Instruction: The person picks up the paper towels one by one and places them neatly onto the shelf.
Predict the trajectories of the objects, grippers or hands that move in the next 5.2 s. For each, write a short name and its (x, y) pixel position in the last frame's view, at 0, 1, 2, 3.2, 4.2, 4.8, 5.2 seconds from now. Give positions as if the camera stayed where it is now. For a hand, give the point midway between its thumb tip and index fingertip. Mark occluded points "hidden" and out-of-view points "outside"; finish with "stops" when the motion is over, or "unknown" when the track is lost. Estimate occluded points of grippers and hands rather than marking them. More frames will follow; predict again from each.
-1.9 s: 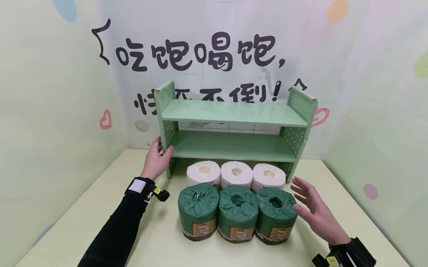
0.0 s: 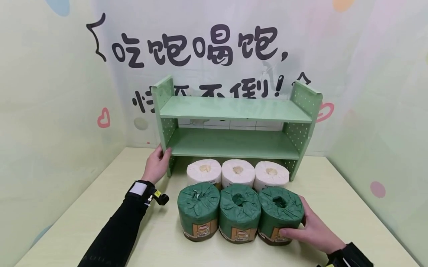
green-wrapped paper roll: (280, 216) (283, 215) (287, 213) (282, 176) (276, 149) (280, 143) (280, 142)
right hand: (277, 209) (281, 207) (288, 203) (283, 168) (277, 141) (281, 139) (283, 141)

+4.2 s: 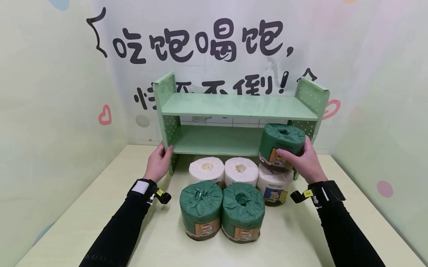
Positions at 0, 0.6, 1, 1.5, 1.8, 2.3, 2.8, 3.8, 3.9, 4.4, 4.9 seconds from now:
green-wrapped paper roll: (281, 148) (284, 142) (285, 140) (286, 140) (285, 138) (281, 136) stops
right hand: (281, 140) (286, 138) (287, 139) (282, 148) (279, 146) (279, 143) (280, 143) (282, 143) (282, 143) (280, 144) (264, 163)

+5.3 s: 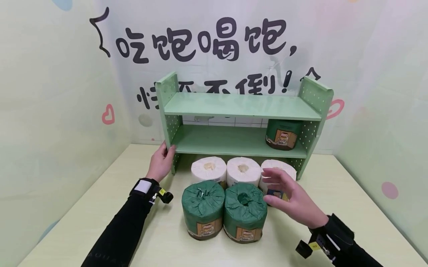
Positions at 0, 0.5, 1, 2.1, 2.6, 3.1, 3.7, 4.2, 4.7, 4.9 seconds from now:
green-wrapped paper roll: (245, 213) (245, 213) (245, 213) (246, 214) (247, 215) (249, 215) (251, 214) (256, 205) (260, 189) (260, 184)
right hand: (257, 183) (249, 201) (246, 207) (243, 208) (244, 208) (245, 207) (249, 204) (254, 196) (257, 181) (257, 177)

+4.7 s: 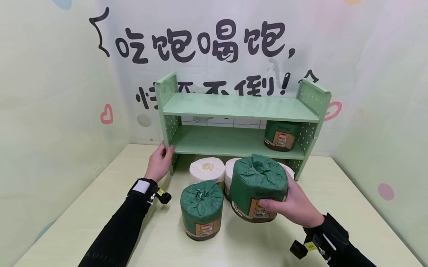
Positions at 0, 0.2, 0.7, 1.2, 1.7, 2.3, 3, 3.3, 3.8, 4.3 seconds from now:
green-wrapped paper roll: (258, 189) (259, 185) (257, 164) (256, 152) (251, 144) (248, 139) (245, 136) stops
right hand: (256, 181) (256, 177) (254, 157) (253, 144) (253, 139) (251, 135) (248, 130) stops

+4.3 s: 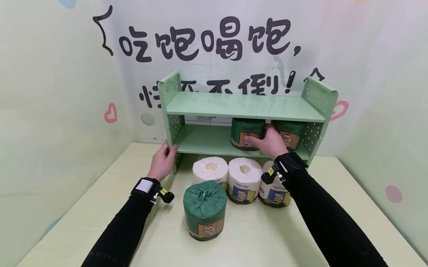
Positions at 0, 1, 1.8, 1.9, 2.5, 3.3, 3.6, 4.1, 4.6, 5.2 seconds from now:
right hand: (250, 128) (252, 151) (228, 175) (223, 180) (212, 197) (208, 203) stops

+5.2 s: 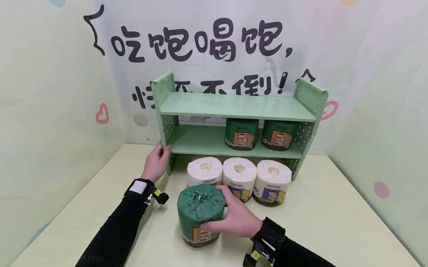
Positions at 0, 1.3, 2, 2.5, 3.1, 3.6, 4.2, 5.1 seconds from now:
green-wrapped paper roll: (201, 215) (203, 184) (206, 155) (206, 146) (203, 143) (199, 139) (197, 136) (194, 133)
right hand: (201, 204) (203, 174) (206, 145) (206, 137) (206, 133) (202, 130) (201, 126) (198, 128)

